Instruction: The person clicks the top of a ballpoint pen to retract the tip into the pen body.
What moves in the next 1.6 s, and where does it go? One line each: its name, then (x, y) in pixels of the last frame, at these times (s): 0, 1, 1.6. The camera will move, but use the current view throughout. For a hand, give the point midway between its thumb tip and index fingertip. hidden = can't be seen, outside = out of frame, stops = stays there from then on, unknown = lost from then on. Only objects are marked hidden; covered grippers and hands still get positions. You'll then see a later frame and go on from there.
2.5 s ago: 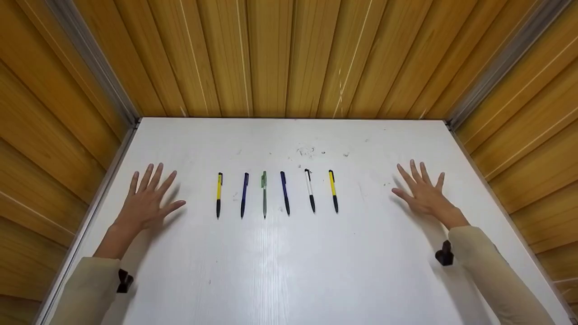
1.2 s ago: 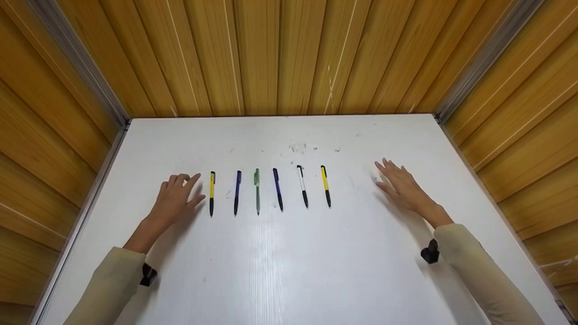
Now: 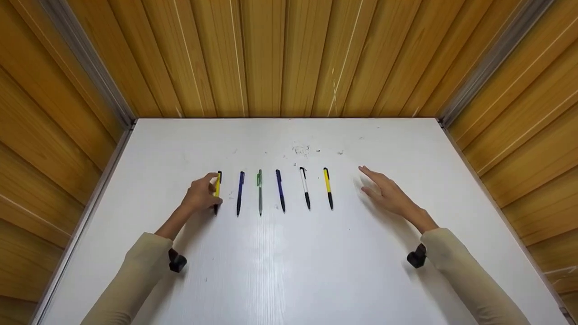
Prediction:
yellow and black pen: (218, 190) (228, 181) (247, 180)
left hand: (224, 190) (233, 182) (252, 179)
right hand: (366, 180) (352, 181) (327, 177)

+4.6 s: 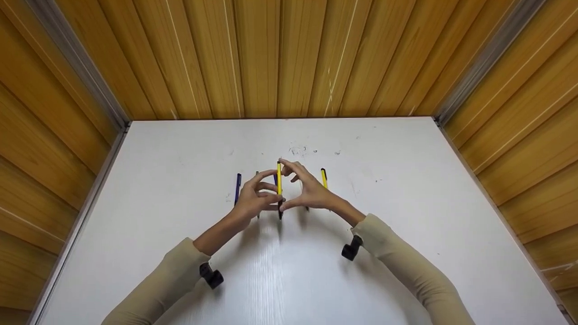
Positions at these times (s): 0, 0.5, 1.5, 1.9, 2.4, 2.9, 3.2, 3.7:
yellow and black pen: (280, 189) (280, 191) (268, 186) (240, 182) (202, 187) (201, 191) (204, 195) (205, 195)
left hand: (285, 187) (285, 188) (273, 186) (244, 181) (206, 187) (206, 192) (209, 197) (209, 190)
right hand: (284, 186) (283, 189) (286, 184) (300, 177) (319, 175) (329, 175) (331, 175) (340, 172)

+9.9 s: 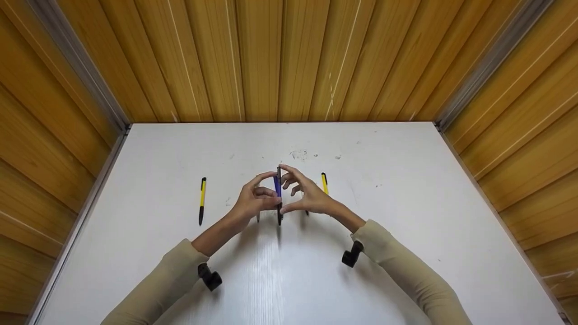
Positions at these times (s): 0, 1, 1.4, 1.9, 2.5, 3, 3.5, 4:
dark blue pen: (279, 195) (283, 194) (281, 194) (268, 196) (238, 193) (230, 195) (229, 198) (230, 210)
left hand: (283, 189) (286, 190) (285, 192) (272, 193) (243, 193) (236, 194) (235, 199) (245, 190)
right hand: (286, 190) (288, 189) (290, 188) (296, 189) (313, 188) (317, 191) (321, 191) (336, 184)

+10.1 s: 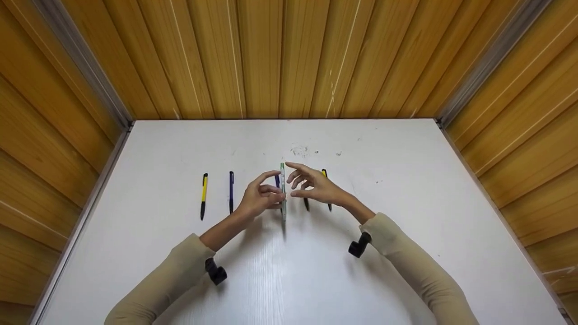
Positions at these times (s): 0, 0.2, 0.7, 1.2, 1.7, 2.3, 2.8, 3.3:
translucent green pen: (284, 191) (281, 191) (267, 192) (259, 193) (259, 194) (256, 177) stops
blue-purple pen with black grip: (277, 181) (277, 181) (277, 181) (277, 181) (277, 181) (277, 181) (273, 195) (280, 192)
left hand: (287, 188) (285, 187) (271, 187) (265, 190) (265, 189) (284, 189) (288, 188) (289, 187)
right hand: (293, 183) (298, 182) (314, 183) (319, 184) (325, 181) (338, 171) (341, 172) (343, 173)

